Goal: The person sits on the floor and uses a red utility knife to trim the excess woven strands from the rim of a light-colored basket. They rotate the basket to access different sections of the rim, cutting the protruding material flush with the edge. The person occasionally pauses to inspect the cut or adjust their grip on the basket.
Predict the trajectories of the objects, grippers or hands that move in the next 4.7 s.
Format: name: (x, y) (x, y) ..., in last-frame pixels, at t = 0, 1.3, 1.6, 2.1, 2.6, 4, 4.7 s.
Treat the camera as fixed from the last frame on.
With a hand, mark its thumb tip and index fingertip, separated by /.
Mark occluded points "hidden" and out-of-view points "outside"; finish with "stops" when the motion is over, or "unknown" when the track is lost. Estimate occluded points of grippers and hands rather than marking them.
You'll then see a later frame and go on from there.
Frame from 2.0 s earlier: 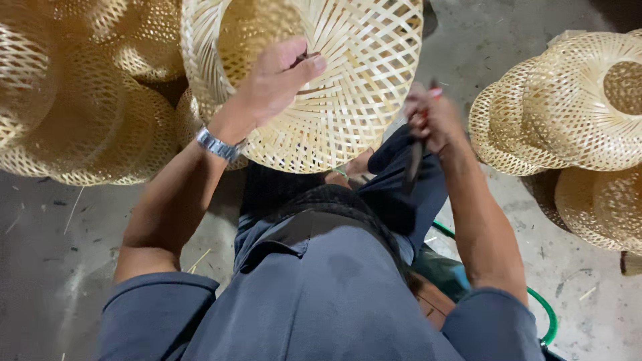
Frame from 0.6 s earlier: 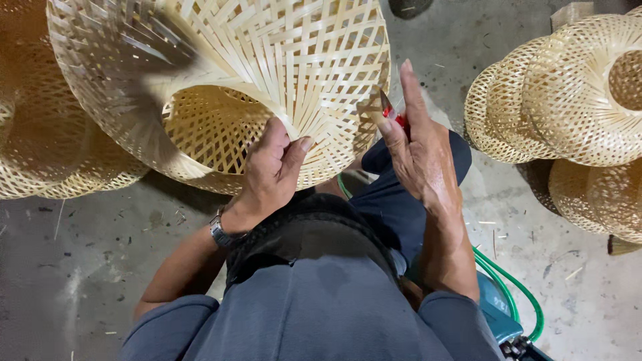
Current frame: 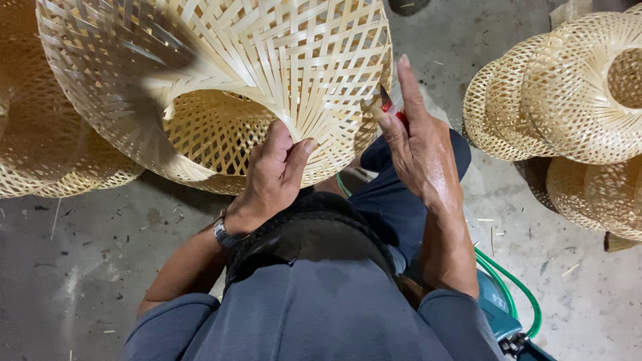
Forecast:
woven bamboo basket: (216, 85) (232, 91) (242, 103) (252, 112) (255, 115) (262, 111) (264, 106)
red knife with wooden handle: (393, 112) (422, 120) (373, 132) (339, 119) (360, 112) (345, 116) (343, 116)
left hand: (310, 140)/(305, 131) (290, 103)/(284, 110) (286, 95)/(284, 101) (312, 90)/(293, 99) (315, 93)/(310, 97) (323, 87)/(335, 80) (327, 90)/(333, 89)
right hand: (377, 115)/(406, 61) (390, 105)/(393, 98) (342, 131)/(337, 108) (315, 131)/(325, 113) (333, 129)/(328, 121) (342, 130)/(312, 113) (344, 126)/(333, 112)

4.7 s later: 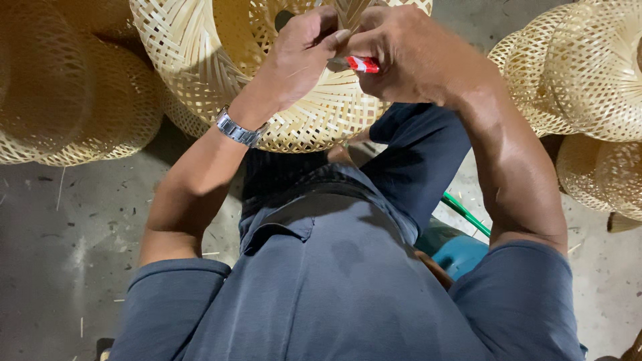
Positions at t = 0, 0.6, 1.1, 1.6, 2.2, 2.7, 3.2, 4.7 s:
woven bamboo basket: (276, 50) (277, 48) (275, 43) (275, 43) (274, 43) (271, 41) (292, 34) (278, 38)
red knife with wooden handle: (364, 65) (403, 62) (366, 110) (362, 108) (360, 110) (363, 110) (427, 97) (365, 85)
left hand: (348, 34)/(353, 34) (342, 34)/(328, 44) (343, 29)/(321, 45) (342, 34)/(317, 48) (342, 35)/(317, 49) (342, 34)/(322, 45) (351, 55)/(338, 17) (333, 33)/(322, 41)
right hand: (363, 78)/(353, 60) (373, 69)/(365, 31) (340, 115)/(345, 62) (347, 107)/(348, 56) (354, 108)/(342, 60) (337, 119)/(358, 50) (409, 62)/(416, 37) (337, 91)/(341, 65)

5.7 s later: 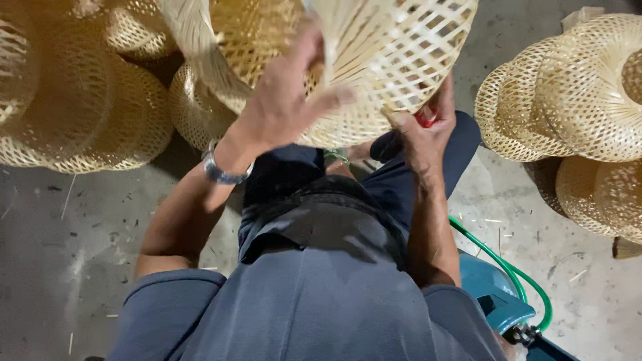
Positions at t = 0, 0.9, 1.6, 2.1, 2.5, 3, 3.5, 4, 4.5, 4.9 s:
woven bamboo basket: (316, 50) (321, 23) (318, 30) (313, 34) (300, 26) (292, 28) (302, 42) (293, 47) (299, 53) (301, 51)
red knife with wooden handle: (425, 118) (442, 104) (434, 110) (431, 105) (427, 103) (444, 103) (425, 99) (417, 109) (403, 119) (401, 117)
left hand: (349, 96)/(335, 41) (335, 3)/outside (336, 26)/(328, 6) (343, 34)/outside (345, 36)/(334, 1) (330, 27)/outside (279, 9)/outside (291, 6)/(284, 1) (301, 9)/outside (307, 7)/outside
right hand: (392, 111)/(438, 58) (403, 73)/(432, 61) (384, 96)/(418, 67) (377, 82)/(411, 64) (373, 85)/(405, 59) (399, 70)/(419, 54) (403, 81)/(411, 34) (378, 89)/(404, 73) (391, 100)/(408, 75) (388, 106)/(400, 84)

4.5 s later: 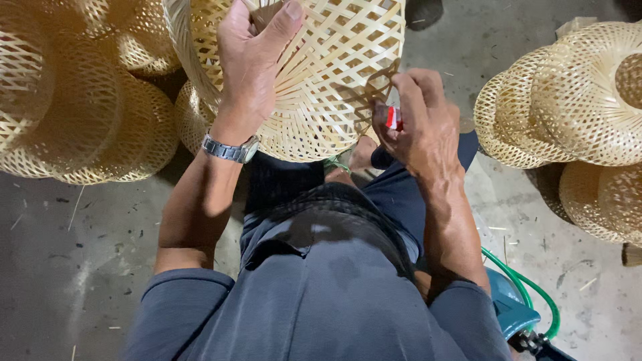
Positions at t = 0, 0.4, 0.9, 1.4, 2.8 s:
woven bamboo basket: (291, 60) (293, 59) (296, 59) (298, 59) (283, 49)
red knife with wooden handle: (394, 118) (393, 117) (398, 121) (418, 127) (428, 111)
left hand: (290, 19)/(290, 10) (295, 17)/(294, 6) (306, 22)/(303, 9) (303, 20)/(303, 9) outside
right hand: (382, 101)/(395, 76) (380, 108)/(389, 85) (376, 109)/(390, 83) (391, 111)/(403, 89) (399, 100)/(407, 87)

